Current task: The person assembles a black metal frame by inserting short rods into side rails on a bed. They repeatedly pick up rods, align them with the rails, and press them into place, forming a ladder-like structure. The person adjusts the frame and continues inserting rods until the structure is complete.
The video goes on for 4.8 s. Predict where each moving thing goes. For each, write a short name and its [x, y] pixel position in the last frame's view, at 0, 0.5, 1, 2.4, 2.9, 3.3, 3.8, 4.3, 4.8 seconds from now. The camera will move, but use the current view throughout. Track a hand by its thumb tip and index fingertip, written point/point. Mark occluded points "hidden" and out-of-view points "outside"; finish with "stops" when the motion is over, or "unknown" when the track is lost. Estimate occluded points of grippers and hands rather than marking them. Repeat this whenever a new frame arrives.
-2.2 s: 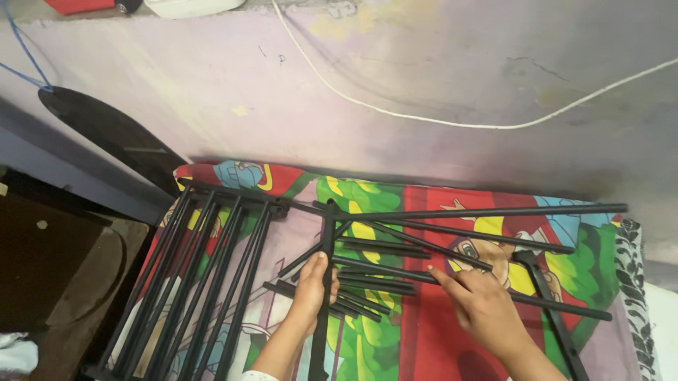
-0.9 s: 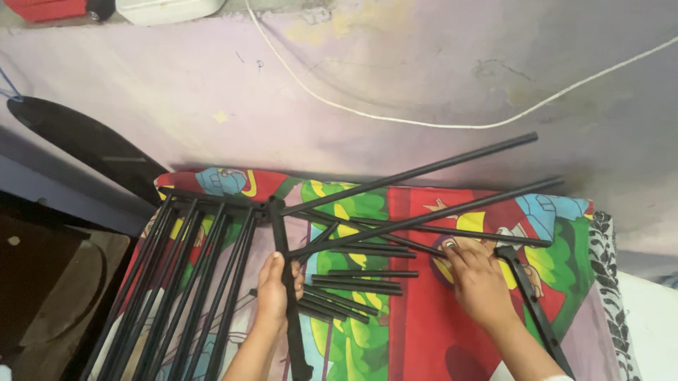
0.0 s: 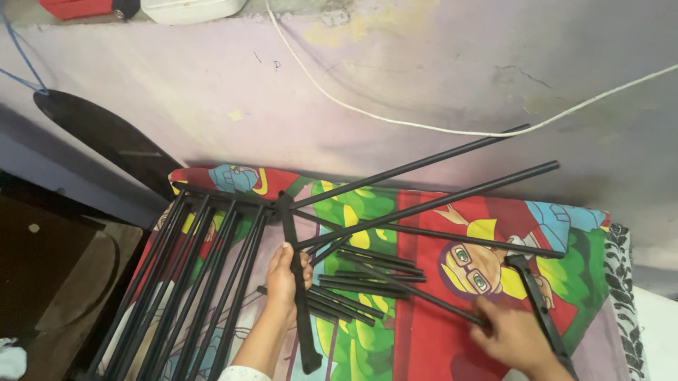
black side rail with rod attached: [298, 282] [302, 287] [296, 290] [297, 269] [284, 254] [295, 256] [296, 263] [301, 261] [282, 291]
long black rod: [428, 205] [453, 209] [460, 209] [434, 238] [422, 186] [431, 184] [457, 188] [447, 216] [405, 271]
long black rod: [424, 295] [418, 320] [441, 325] [446, 286] [449, 235] [454, 226] [461, 246] [457, 269] [418, 326]
long black rod: [466, 239] [466, 239] [466, 239] [466, 239] [459, 240] [460, 293] [457, 316] [469, 327] outside
black side rail: [543, 315] [543, 315] [543, 315] [543, 315] [543, 315] [543, 315] [543, 315] [543, 315] [548, 333]
left hand: [287, 243]/[297, 253] [293, 245]/[303, 254] [289, 245]/[301, 256] [297, 257]/[301, 253] [278, 243]/[293, 247] [290, 242]/[304, 246] [295, 243]/[309, 251] [304, 244]/[311, 253] [281, 285]/[292, 289]
right hand: [477, 331]/[480, 315] [408, 328]/[399, 301] [434, 334]/[407, 304] [432, 305]/[428, 290] [447, 249]/[446, 234] [455, 307]/[433, 282] [452, 339]/[414, 308] [447, 332]/[426, 308] [546, 351]/[558, 332]

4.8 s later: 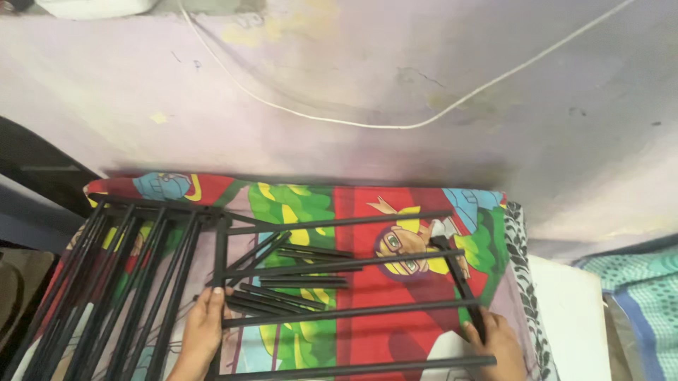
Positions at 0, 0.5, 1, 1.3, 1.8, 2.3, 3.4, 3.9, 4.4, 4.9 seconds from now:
black side rail with rod attached: [217, 296] [243, 323] [263, 317] [263, 317] [261, 326] [263, 330] [261, 332] [254, 331] [262, 325] [263, 327]
long black rod: [344, 265] [349, 316] [403, 315] [403, 315] [355, 314] [353, 315] [360, 313] [352, 316] stops
long black rod: [350, 313] [357, 361] [387, 342] [387, 342] [376, 334] [369, 331] [364, 329] [361, 323] [349, 325] [353, 324]
long black rod: [355, 369] hidden hidden hidden hidden outside outside outside outside outside
black side rail: [471, 307] [493, 318] [492, 328] [481, 319] [486, 327] [482, 329] [478, 327] [476, 330] [494, 325] [487, 326]
left hand: [219, 291]/[232, 295] [245, 326]/[249, 326] [398, 301]/[395, 280] [425, 281]/[431, 266] [426, 281]/[432, 271] [425, 280]/[432, 269] [427, 279]/[431, 268] stops
right hand: [471, 324]/[481, 305] [494, 334]/[504, 329] [492, 341]/[501, 326] [478, 323]/[483, 308] [482, 314]/[478, 301] [476, 318]/[473, 298] [472, 324]/[479, 294] [475, 324]/[476, 295] [489, 303]/[484, 284] [480, 303]/[478, 281]

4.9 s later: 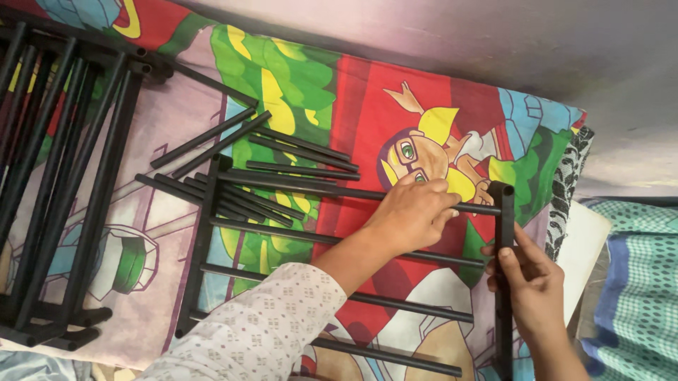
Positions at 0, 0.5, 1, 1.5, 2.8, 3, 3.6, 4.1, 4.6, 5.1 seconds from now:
long black rod: [353, 296] [352, 295] [356, 293] [327, 287] [329, 282] [328, 279] [333, 279] stops
long black rod: [328, 344] [330, 343] [332, 344] [347, 348] [351, 344] [352, 337] [317, 329] [325, 330] stops
black side rail: [504, 280] [502, 280] [492, 280] [481, 276] [478, 275] [466, 263] stops
left hand: [453, 215]/[457, 203] [456, 214]/[461, 202] [456, 211]/[463, 196] [443, 269]/[436, 262] [441, 257]/[437, 250] [432, 247]/[430, 238] [423, 297]/[423, 294] [425, 292]/[427, 285] stops
right hand: [503, 251]/[507, 222] [503, 249]/[509, 223] [494, 247]/[498, 220] [487, 257]/[476, 245] [473, 258]/[464, 243] [478, 276]/[459, 266] [459, 296]/[460, 269] [467, 292]/[457, 277] [473, 288]/[458, 273] [469, 289]/[461, 270]

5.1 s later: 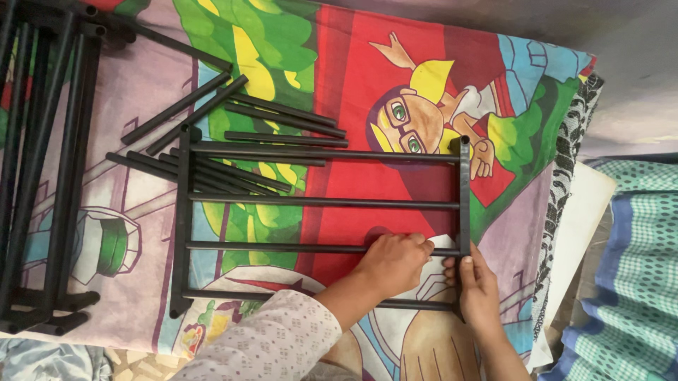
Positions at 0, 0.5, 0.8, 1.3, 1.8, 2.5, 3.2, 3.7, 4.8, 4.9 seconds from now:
black side rail with rod attached: [182, 220] [180, 218] [176, 220] [171, 213] [165, 209] [164, 210] [159, 205] [155, 202] stops
long black rod: [324, 202] [323, 201] [317, 202] [315, 202] [312, 197] [309, 194] [307, 193] stops
long black rod: [323, 248] [322, 248] [315, 249] [310, 249] [306, 245] [305, 242] [303, 242] stops
long black rod: [318, 300] [317, 299] [313, 298] [304, 298] [301, 293] [299, 290] stops
black side rail: [464, 228] [464, 228] [457, 233] [455, 242] [449, 238] [444, 229] [443, 227] [440, 225] [436, 234] [437, 232]
left hand: [423, 260]/[425, 253] [424, 260]/[432, 250] [402, 310]/[413, 302] [411, 323]/[409, 311] [403, 316]/[405, 304] [404, 311]/[405, 297] [403, 314]/[409, 297] [399, 314]/[411, 294] [148, 228]/[141, 219] [160, 228]/[158, 224]
right hand: [466, 257]/[458, 237] [471, 258]/[459, 240] [458, 289]/[454, 266] [458, 298]/[447, 279] [456, 294]/[439, 269] [422, 313]/[440, 263] [420, 317]/[439, 263] [419, 316]/[435, 263] [450, 267]/[427, 261] [451, 265]/[424, 263]

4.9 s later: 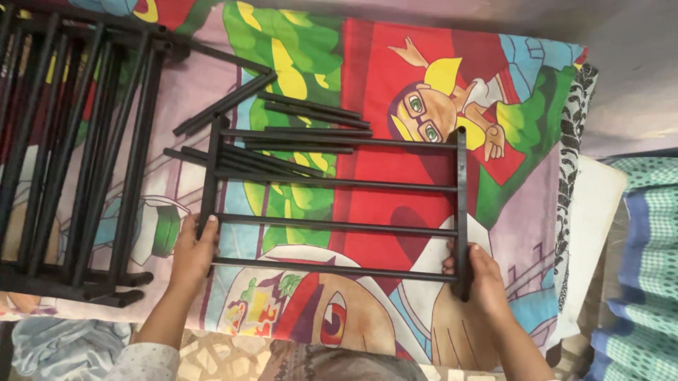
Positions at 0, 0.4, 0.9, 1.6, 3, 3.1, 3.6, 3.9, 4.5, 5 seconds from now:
black side rail with rod attached: [211, 196] [213, 196] [216, 195] [214, 193] [204, 192] [203, 193] [201, 193] stops
long black rod: [337, 183] [338, 183] [338, 184] [338, 182] [326, 183] [325, 185] [325, 184] [324, 184] [323, 183] [331, 184]
long black rod: [335, 226] [337, 226] [337, 228] [337, 227] [323, 226] [322, 227] [321, 226] [321, 226] [320, 226] [330, 228]
long black rod: [333, 270] [333, 270] [334, 271] [333, 274] [318, 268] [319, 267] [318, 270] [316, 270] [315, 269] [325, 271]
black side rail: [462, 213] [465, 212] [465, 209] [465, 211] [448, 209] stops
left hand: [214, 219]/[211, 218] [218, 218]/[218, 226] [217, 219]/[217, 230] [209, 212]/[219, 226] [392, 284]/[402, 271] [394, 281]/[403, 270] [395, 285]/[403, 274] [394, 283]/[403, 275] [399, 283]/[402, 277] [305, 236]/[311, 222]
right hand: [478, 246]/[452, 248] [454, 259]/[450, 244] [439, 287]/[451, 245] [481, 250]/[458, 232] [466, 251]/[443, 233] [465, 250]/[441, 232] [462, 251]/[441, 230] [463, 249]/[440, 232] [460, 247]/[438, 231] [443, 246]/[437, 233]

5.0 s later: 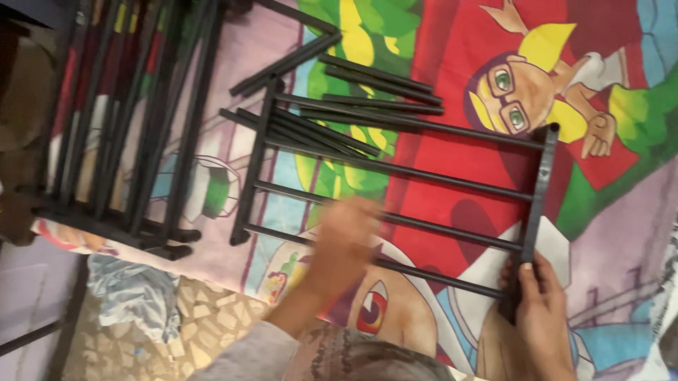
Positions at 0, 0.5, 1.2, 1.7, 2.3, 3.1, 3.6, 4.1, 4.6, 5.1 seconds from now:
black side rail with rod attached: [256, 161] [250, 160] [250, 180] [285, 184] [312, 145] [271, 157] [190, 182] outside [189, 91] [248, 119]
long black rod: [398, 169] [399, 174] [449, 184] [478, 197] [588, 186] outside [504, 166] [239, 17] [393, 123] [414, 159]
long black rod: [390, 217] [386, 222] [429, 250] [451, 257] [548, 269] [634, 315] [458, 251] [274, 133] hidden hidden
long black rod: [378, 262] [377, 267] [414, 312] [420, 313] hidden hidden hidden hidden hidden hidden
black side rail: [534, 222] [531, 234] [667, 288] [673, 298] outside outside outside [590, 7] [622, 108] [596, 177]
bunch of short black rods: [305, 133] [305, 133] [305, 133] [305, 133] [305, 133] [305, 133] [305, 133] [314, 130] [422, 75] [542, 109]
left hand: [367, 228]/[376, 214] [238, 168]/[246, 155] [236, 120]/[287, 121] [295, 128]/[294, 88] [321, 78]/[331, 14] [233, 55]/outside [218, 116]/[225, 83] outside [195, 89]/[207, 72] [265, 116]/[276, 103]
right hand: [525, 263]/[518, 246] [536, 238]/[535, 212] outside/[642, 217] [673, 260]/[670, 220] outside outside outside [332, 160]/[332, 135] [411, 104]/[409, 60] [611, 186]/[649, 156]

